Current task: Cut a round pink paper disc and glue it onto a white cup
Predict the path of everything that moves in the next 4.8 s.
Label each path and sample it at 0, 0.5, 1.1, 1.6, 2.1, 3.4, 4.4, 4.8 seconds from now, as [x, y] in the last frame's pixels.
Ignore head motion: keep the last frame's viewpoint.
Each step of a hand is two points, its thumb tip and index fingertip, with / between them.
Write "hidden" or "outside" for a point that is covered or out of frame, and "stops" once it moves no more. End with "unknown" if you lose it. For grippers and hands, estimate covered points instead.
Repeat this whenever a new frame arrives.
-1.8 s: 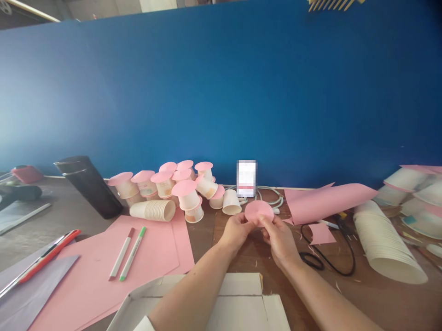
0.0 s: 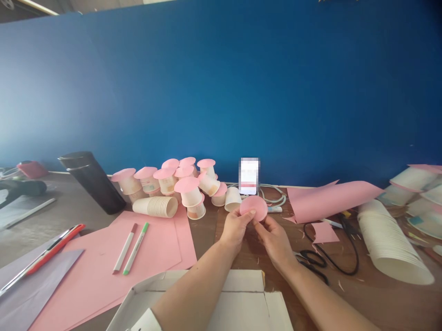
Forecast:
round pink paper disc: [253, 209] [254, 209] [266, 213] [262, 229] [259, 228] [261, 223] [259, 228] [259, 229]
left hand: [255, 210]/[254, 208] [256, 210]/[255, 209] [236, 196]/[249, 199] [258, 213]/[261, 216] [262, 218]/[261, 217] [266, 222]/[266, 217] stops
right hand: [252, 218]/[251, 221] [252, 219]/[250, 219] [263, 216]/[263, 212] [266, 220]/[264, 213] [265, 211]/[261, 215] [268, 211]/[267, 217] [266, 212]/[264, 217] [264, 214]/[263, 219]

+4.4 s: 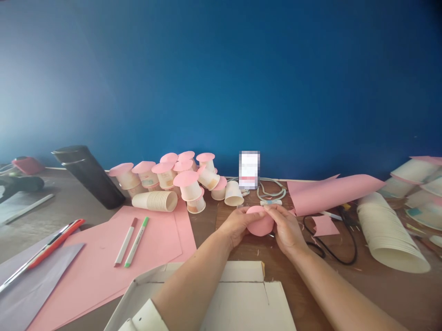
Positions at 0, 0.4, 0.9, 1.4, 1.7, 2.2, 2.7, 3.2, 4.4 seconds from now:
round pink paper disc: [260, 221] [259, 221] [274, 208] [299, 214] [293, 218] [288, 220] [278, 218] [282, 226] [275, 225]
white paper cup: [233, 193] [233, 193] [233, 193] [235, 192] [233, 193] [239, 189] [243, 196] [236, 204] [234, 204]
left hand: [265, 213]/[266, 210] [266, 213]/[266, 212] [236, 196]/[236, 192] [227, 202]/[228, 189] [223, 199]/[225, 190] [226, 194]/[227, 184] [231, 196]/[229, 185] [226, 197]/[223, 186] [241, 246]/[247, 246]
right hand: [266, 205]/[264, 210] [264, 207]/[263, 212] [283, 196]/[281, 195] [290, 197]/[293, 197] [282, 199]/[286, 201] [277, 201]/[280, 201] [279, 200]/[279, 200] [277, 206]/[277, 207] [271, 205]/[269, 200]

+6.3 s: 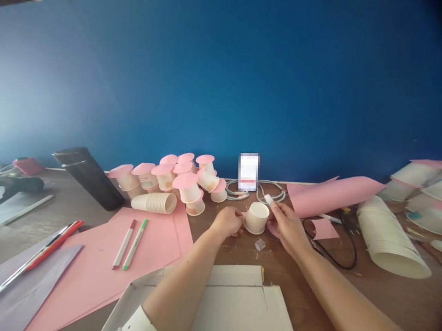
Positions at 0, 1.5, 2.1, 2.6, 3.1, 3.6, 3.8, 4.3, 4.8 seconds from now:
white glue stick: [271, 202] [268, 197] [259, 203] [258, 203] [269, 196] [262, 202] [258, 204] [261, 199] [267, 199]
left hand: [246, 217]/[245, 218] [263, 225]/[255, 208] [263, 225]/[256, 208] [264, 225]/[257, 210] [265, 227]/[256, 210] [265, 226]/[256, 211] [264, 225]/[257, 210] [266, 226]/[255, 212] [267, 228]/[256, 211]
right hand: [270, 201]/[267, 203] [262, 199]/[264, 199] [256, 207]/[256, 205] [256, 207]/[261, 211] [264, 198]/[265, 195] [259, 207]/[261, 207] [256, 209]/[257, 210] [258, 204]/[259, 202] [264, 200]/[263, 193]

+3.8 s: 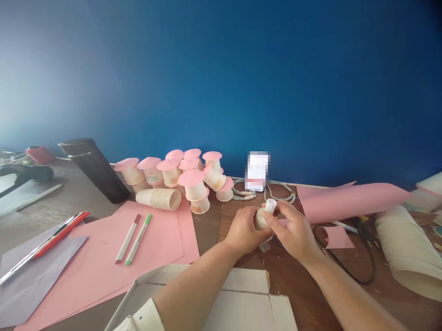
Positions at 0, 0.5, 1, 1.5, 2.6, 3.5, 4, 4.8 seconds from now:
white paper cup: [262, 221] [264, 220] [266, 221] [267, 222] [264, 223] [264, 231] stops
white glue stick: [269, 208] [273, 203] [280, 203] [278, 201] [270, 207] [270, 207] [266, 206] [266, 208]
left hand: [272, 230]/[265, 212] [275, 231]/[264, 215] [275, 233]/[264, 214] [276, 234]/[265, 214] [277, 234]/[266, 215] [266, 215]/[265, 205] stops
right hand: [265, 212]/[267, 214] [268, 207]/[269, 205] [275, 203]/[274, 195] [275, 202]/[273, 194] [268, 209]/[265, 202] [266, 207]/[266, 203] [276, 202]/[272, 194] [277, 201]/[273, 195]

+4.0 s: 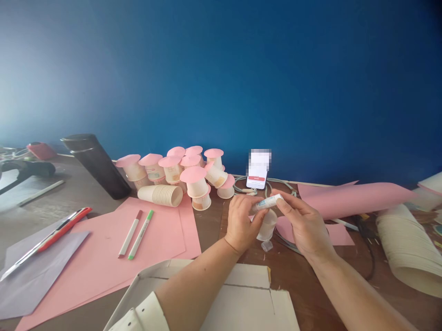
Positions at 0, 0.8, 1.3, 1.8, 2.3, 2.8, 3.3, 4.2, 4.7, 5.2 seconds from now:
white glue stick: [267, 203] [268, 204] [270, 205] [282, 198] [283, 198] [281, 203] [280, 203] [270, 208] [270, 205] [276, 202]
left hand: [266, 210]/[264, 200] [267, 211]/[264, 202] [268, 212]/[265, 203] [281, 230]/[257, 190] [278, 234]/[266, 212] [277, 233]/[264, 212] [278, 233]/[265, 213] [276, 231]/[267, 214] [277, 232]/[267, 218] [279, 233]/[265, 218]
right hand: [278, 199]/[274, 191] [279, 198]/[275, 192] [277, 200]/[274, 192] [284, 196]/[279, 191] [282, 198]/[279, 194] [278, 203]/[277, 198] [276, 207]/[277, 205] [267, 210]/[266, 203] [267, 208]/[266, 200] [271, 205]/[270, 195]

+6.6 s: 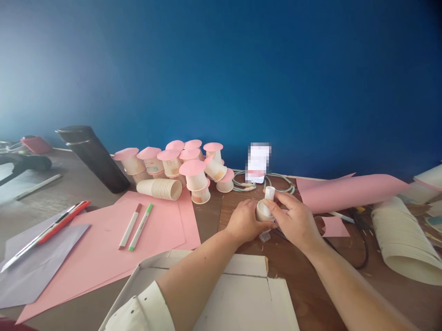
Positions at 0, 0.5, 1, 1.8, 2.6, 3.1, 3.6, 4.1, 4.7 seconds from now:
white glue stick: [269, 197] [280, 193] [277, 194] [269, 198] [272, 196] [278, 195] [285, 192] [283, 191] [288, 194]
right hand: [267, 200]/[264, 197] [284, 187]/[276, 182] [276, 193]/[274, 183] [268, 199]/[266, 192] [267, 198]/[271, 198] [277, 189]/[281, 204] [284, 188]/[281, 193] [282, 190]/[280, 190] [288, 190]/[284, 187]

